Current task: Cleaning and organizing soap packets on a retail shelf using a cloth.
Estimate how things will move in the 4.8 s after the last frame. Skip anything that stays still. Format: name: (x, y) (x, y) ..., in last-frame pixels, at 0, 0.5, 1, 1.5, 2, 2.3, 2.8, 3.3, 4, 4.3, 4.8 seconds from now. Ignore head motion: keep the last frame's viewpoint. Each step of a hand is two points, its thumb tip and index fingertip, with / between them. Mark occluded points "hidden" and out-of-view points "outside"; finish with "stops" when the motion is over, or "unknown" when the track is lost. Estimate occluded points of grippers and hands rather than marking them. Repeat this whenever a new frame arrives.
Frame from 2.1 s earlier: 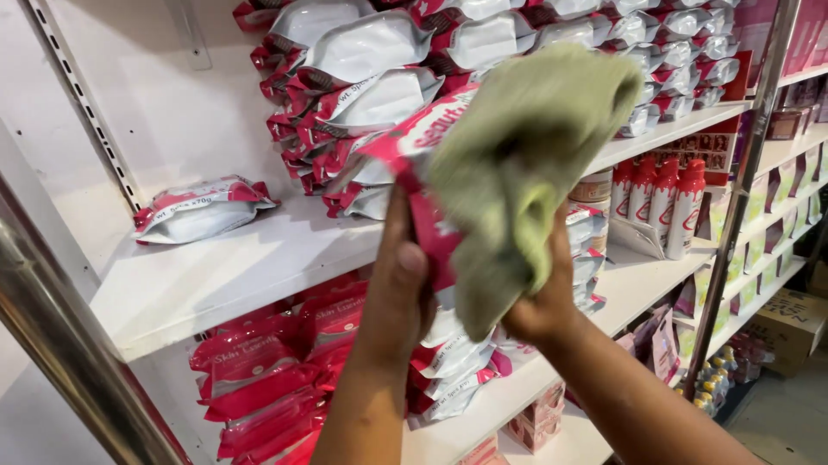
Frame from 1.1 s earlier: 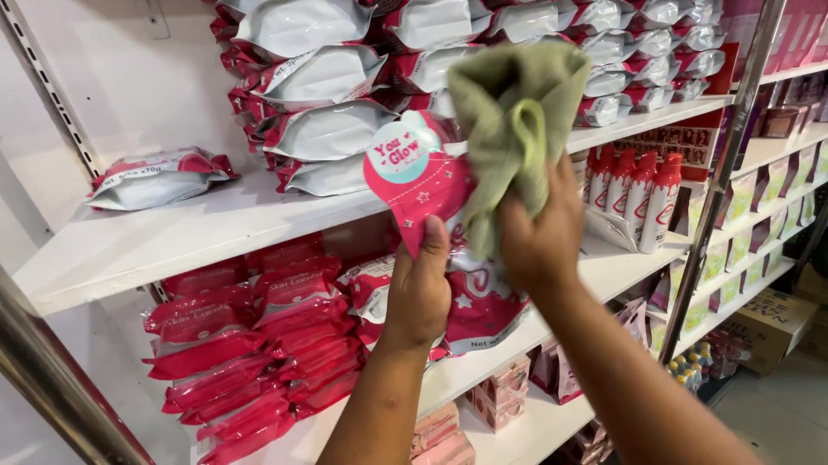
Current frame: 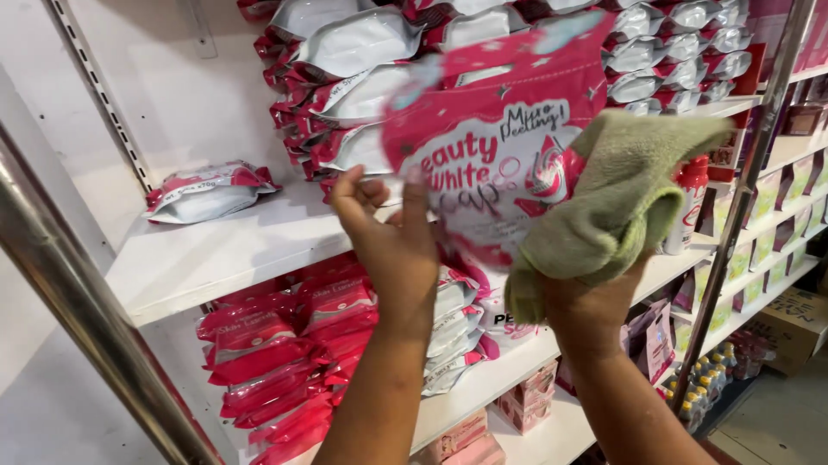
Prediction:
green cleaning cloth: (615, 200) (526, 189) (426, 202) (394, 208) (460, 259) (524, 205) (570, 213) (428, 192) (399, 143) (412, 132) (448, 106)
pink and white soap packet: (498, 155) (432, 210) (359, 217) (479, 162) (348, 170) (396, 185) (455, 201) (329, 143) (284, 191) (287, 170) (237, 92)
left hand: (413, 182)/(373, 166) (402, 216)/(433, 206) (371, 227)/(438, 196) (409, 245)/(439, 220) (294, 204)/(348, 168) (377, 173)/(399, 117) (414, 236)/(412, 183) (362, 198)/(374, 175) (244, 223)/(278, 190) (338, 228)/(300, 180) (225, 116)/(129, 96)
right hand: (530, 258)/(563, 229) (501, 246)/(512, 192) (469, 260)/(456, 198) (436, 272)/(422, 192) (432, 321)/(464, 248) (467, 270)/(540, 215) (552, 220)/(526, 196) (401, 273)/(438, 189) (374, 223)/(411, 139) (380, 202)/(421, 137) (402, 185)/(460, 118)

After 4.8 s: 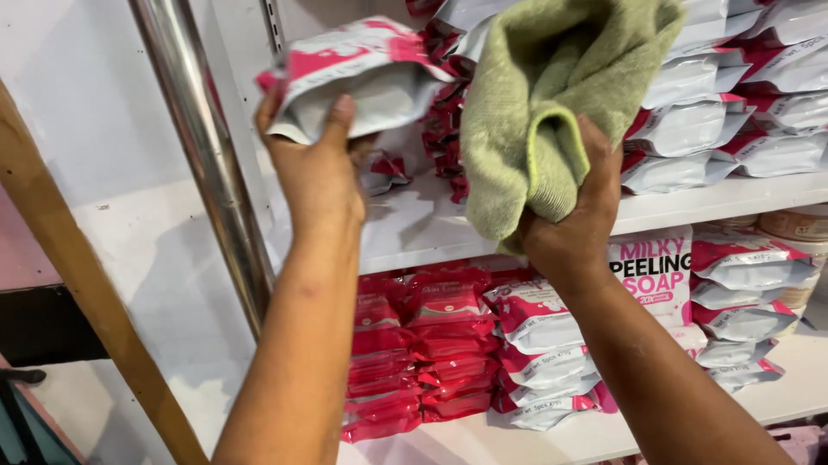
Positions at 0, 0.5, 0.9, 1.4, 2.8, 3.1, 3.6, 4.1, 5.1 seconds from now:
green cleaning cloth: (556, 110) (513, 130) (502, 140) (631, 119) (765, 132) (743, 224) (713, 324) (511, 451) (556, 394)
pink and white soap packet: (356, 84) (365, 137) (389, 140) (338, 146) stops
pink and white soap packet: (510, 34) (510, 34) (510, 34) (510, 34) (600, 69) (583, 265) (547, 345) (459, 324) (463, 377)
left hand: (344, 105)/(280, 84) (358, 135)/(323, 114) (360, 155)/(391, 93) (387, 165)/(392, 119) (594, 169)/(608, 90) (711, 442)/(499, 237) (479, 370)/(481, 321) (420, 410)/(468, 366) (447, 428)/(473, 388)
right hand: (491, 189)/(565, 125) (477, 221)/(524, 140) (478, 215)/(519, 143) (541, 188)/(628, 143) (731, 190)/(710, 160) (760, 217)/(724, 148) (669, 396)/(707, 289) outside/(511, 447) outside/(564, 390)

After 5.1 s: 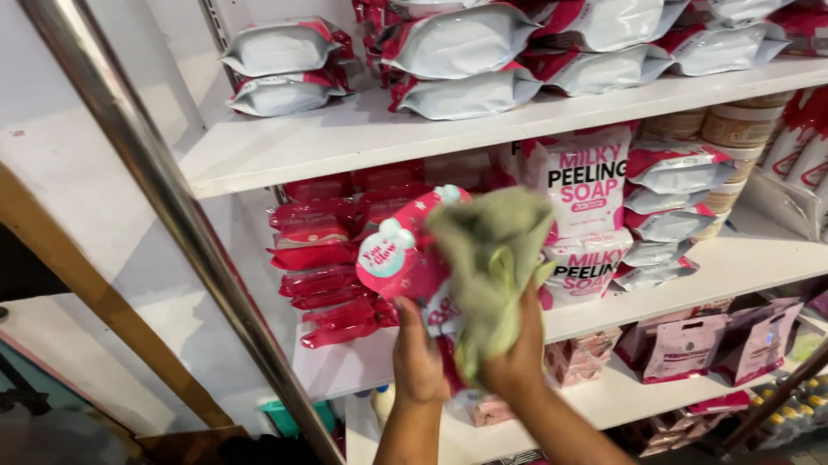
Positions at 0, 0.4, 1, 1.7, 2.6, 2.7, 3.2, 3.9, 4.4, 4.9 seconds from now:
green cleaning cloth: (492, 271) (567, 283) (653, 275) (538, 276) (529, 336) (557, 319) (663, 256) (557, 249) (591, 241) (592, 115)
pink and white soap packet: (420, 271) (495, 255) (560, 245) (485, 228) (498, 259) (525, 253) (559, 276) (486, 285) (475, 247) (448, 126)
left hand: (406, 307)/(429, 279) (449, 283)/(489, 255) (466, 264)/(457, 250) (465, 298)/(498, 262) (450, 284)/(511, 275) (472, 276)/(513, 261) (513, 307)/(497, 254) (500, 306)/(496, 275) (427, 274)/(443, 229) (474, 200)/(354, 119)
right hand: (475, 327)/(498, 269) (532, 312)/(546, 287) (600, 310)/(667, 239) (526, 326)/(545, 261) (511, 391)/(531, 328) (524, 369)/(557, 310) (643, 271)/(631, 240) (531, 312)/(571, 236) (539, 312)/(569, 254) (498, 211)/(579, 142)

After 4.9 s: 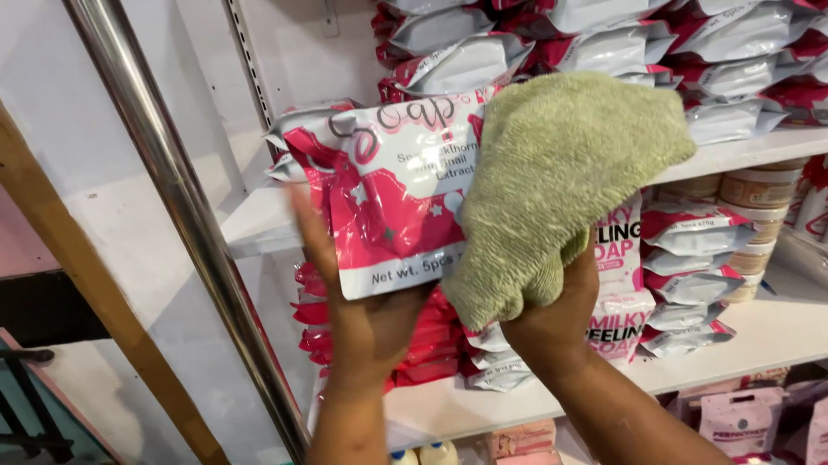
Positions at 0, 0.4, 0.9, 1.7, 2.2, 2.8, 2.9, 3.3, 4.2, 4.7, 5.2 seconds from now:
green cleaning cloth: (556, 181) (489, 107) (475, 101) (577, 80) (593, 129) (672, 203) (664, 214) (503, 346) (583, 279) (625, 340) (669, 347)
pink and white soap packet: (401, 194) (371, 88) (310, 69) (340, 81) (297, 92) stops
pink and white soap packet: (459, 65) (459, 65) (459, 65) (459, 65) (457, 53) (515, 174) (501, 220) (461, 248) (491, 315) (511, 309) (564, 292)
left hand: (441, 261)/(319, 188) (355, 172)/(352, 71) (311, 111)/(273, 43) (324, 74)/(306, 35) (454, 87)/(438, 53) (479, 237)/(446, 193) (466, 272)/(462, 244) (446, 309)/(486, 288) (453, 333)/(498, 306) (461, 334)/(497, 307) (526, 320)/(494, 297)
right hand: (474, 271)/(547, 206) (438, 200)/(497, 115) (433, 178)/(485, 94) (479, 151)/(555, 111) (541, 163)/(559, 137) (620, 218)/(608, 183) (609, 242)/(610, 201) (489, 374)/(525, 300) (551, 328)/(579, 279) (582, 375)/(626, 334) (593, 380)/(626, 334)

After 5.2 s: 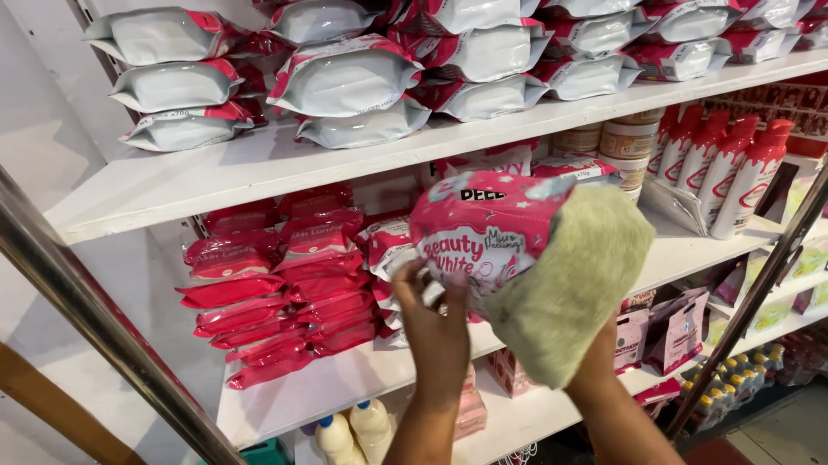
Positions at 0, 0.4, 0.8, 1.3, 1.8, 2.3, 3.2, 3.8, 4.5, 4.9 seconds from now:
green cleaning cloth: (576, 284) (501, 288) (416, 321) (487, 310) (521, 308) (527, 250) (397, 96) (385, 129) (387, 121) (431, 106)
pink and white soap packet: (485, 245) (446, 235) (460, 245) (418, 272) (438, 271) (419, 259) outside outside outside outside
left hand: (453, 277)/(422, 258) (439, 334)/(472, 283) (429, 319)/(466, 293) (411, 299)/(415, 265) (369, 274)/(362, 241) (435, 351)/(380, 279) (164, 8)/outside outside outside (293, 17)/(274, 75)
right hand: (515, 323)/(541, 278) (506, 316)/(506, 275) (425, 356)/(426, 271) (482, 329)/(478, 312) (500, 331)/(511, 266) (506, 268)/(497, 240) (382, 156)/(431, 92) (356, 176)/(393, 116) (357, 166)/(396, 108) (390, 157)/(454, 100)

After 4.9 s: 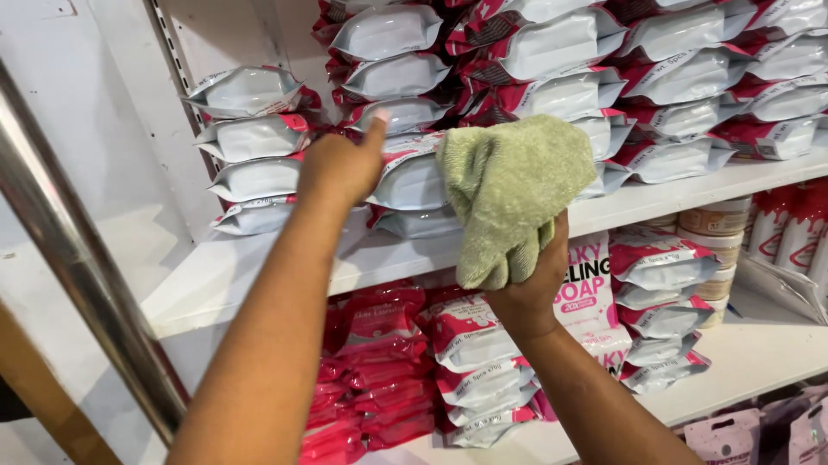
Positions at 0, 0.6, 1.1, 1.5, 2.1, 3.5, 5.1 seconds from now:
green cleaning cloth: (515, 194) (571, 252) (470, 454) (500, 410) (533, 439) (627, 388) (616, 415)
pink and white soap packet: (411, 177) (442, 197) (444, 315) (449, 366) (460, 367) (554, 409) (483, 388)
left hand: (375, 110)/(350, 161) (443, 273)/(359, 224) (418, 399)/(465, 363) (448, 435)/(480, 406) (444, 425)/(482, 401) (497, 462)/(513, 392) (436, 418)/(371, 360)
right hand: (468, 245)/(541, 188) (510, 284)/(549, 233) outside/(471, 421) outside/(515, 385) outside/(542, 427) (579, 423)/(571, 401) (606, 422)/(578, 409)

